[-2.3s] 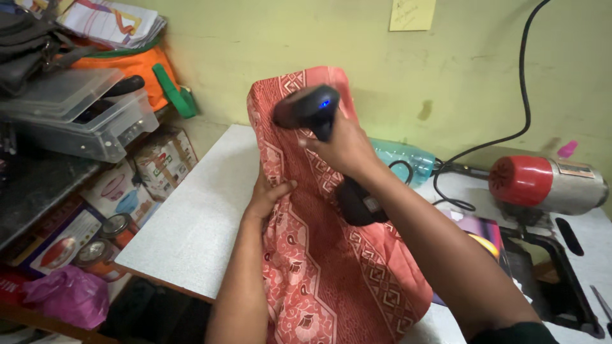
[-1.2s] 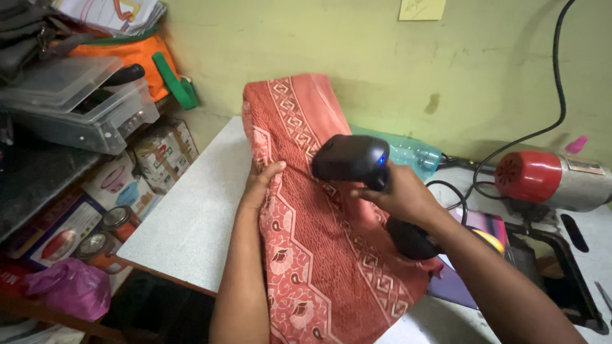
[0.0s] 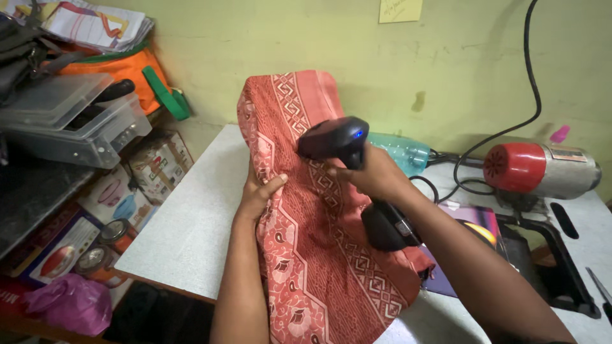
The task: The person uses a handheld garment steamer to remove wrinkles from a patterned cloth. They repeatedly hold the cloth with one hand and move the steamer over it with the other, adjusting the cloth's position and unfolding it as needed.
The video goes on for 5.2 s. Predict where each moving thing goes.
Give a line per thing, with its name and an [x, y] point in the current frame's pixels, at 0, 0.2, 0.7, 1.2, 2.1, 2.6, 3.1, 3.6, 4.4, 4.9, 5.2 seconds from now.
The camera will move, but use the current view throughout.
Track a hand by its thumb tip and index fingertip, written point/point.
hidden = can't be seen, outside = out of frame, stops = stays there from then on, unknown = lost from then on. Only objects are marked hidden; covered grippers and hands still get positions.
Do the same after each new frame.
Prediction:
black handheld garment steamer: [350, 154] [352, 159] [347, 114] [333, 155] [330, 114] [341, 157] [342, 102] [358, 142] [372, 166] [424, 146] [413, 148]
left hand: [284, 177]/[263, 143] [291, 176]/[258, 146] [296, 185]/[265, 145] [295, 181]/[265, 152] [300, 185]/[262, 147] [293, 193]/[272, 155] [292, 195]/[274, 157] [295, 195]/[269, 154] [290, 198]/[279, 160] [296, 203]/[275, 171] [275, 156]/[237, 126]
right hand: [330, 174]/[348, 152] [332, 179]/[352, 159] [326, 128]/[344, 116] [317, 176]/[338, 154] [306, 132]/[326, 102] [323, 179]/[343, 154] [322, 123]/[347, 91] [337, 162]/[358, 141] [353, 185]/[372, 168] [398, 154]/[412, 141] [391, 159]/[403, 151]

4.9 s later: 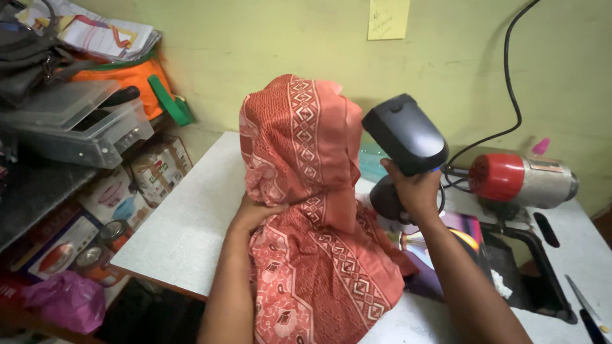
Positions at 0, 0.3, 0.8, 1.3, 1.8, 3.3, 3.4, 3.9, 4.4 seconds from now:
black handheld garment steamer: [407, 155] [398, 157] [397, 154] [394, 152] [357, 171] [353, 160] [351, 145] [330, 146] [327, 126]
red patterned cloth: [311, 218] [307, 216] [308, 210] [304, 214] [304, 214] [308, 203] [311, 198] [299, 188] [306, 191]
left hand: [288, 207]/[270, 176] [266, 160]/[233, 131] [273, 103]/[262, 97] [268, 93]/[255, 89] [313, 105]/[303, 94] [296, 85]/[302, 79] [293, 83]/[299, 77] [264, 78]/[271, 72] [279, 78]/[286, 74]
right hand: [383, 162]/[397, 151] [377, 167]/[389, 160] [374, 164]/[386, 168] [370, 160]/[381, 161] [345, 182]/[358, 174] [335, 173]/[355, 159] [331, 159]/[349, 147] [321, 158]/[333, 140] [312, 143]/[328, 129]

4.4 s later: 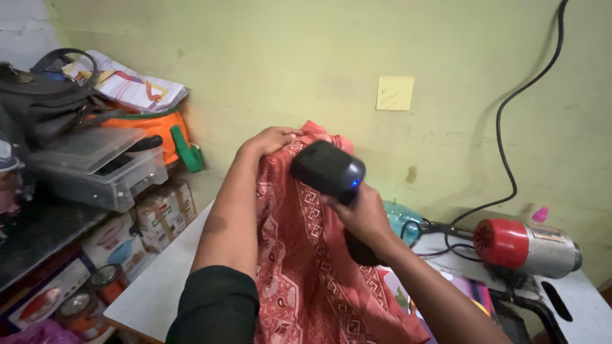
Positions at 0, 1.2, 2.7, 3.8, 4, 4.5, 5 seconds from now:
black handheld garment steamer: [340, 187] [366, 197] [346, 195] [349, 229] [386, 230] [441, 237] [438, 228]
red patterned cloth: [312, 247] [317, 252] [312, 250] [318, 258] [320, 262] [313, 271] [315, 276]
left hand: [295, 138]/[301, 135] [286, 142]/[294, 140] [283, 141]/[291, 138] [291, 141]/[298, 138] [292, 131]/[296, 127] [282, 218]/[261, 186] [297, 231]/[266, 182]
right hand: [325, 202]/[341, 190] [351, 210]/[362, 203] [332, 205]/[350, 191] [335, 245]/[356, 226] [366, 238]/[377, 227] [418, 245]/[430, 236] [417, 247]/[433, 238]

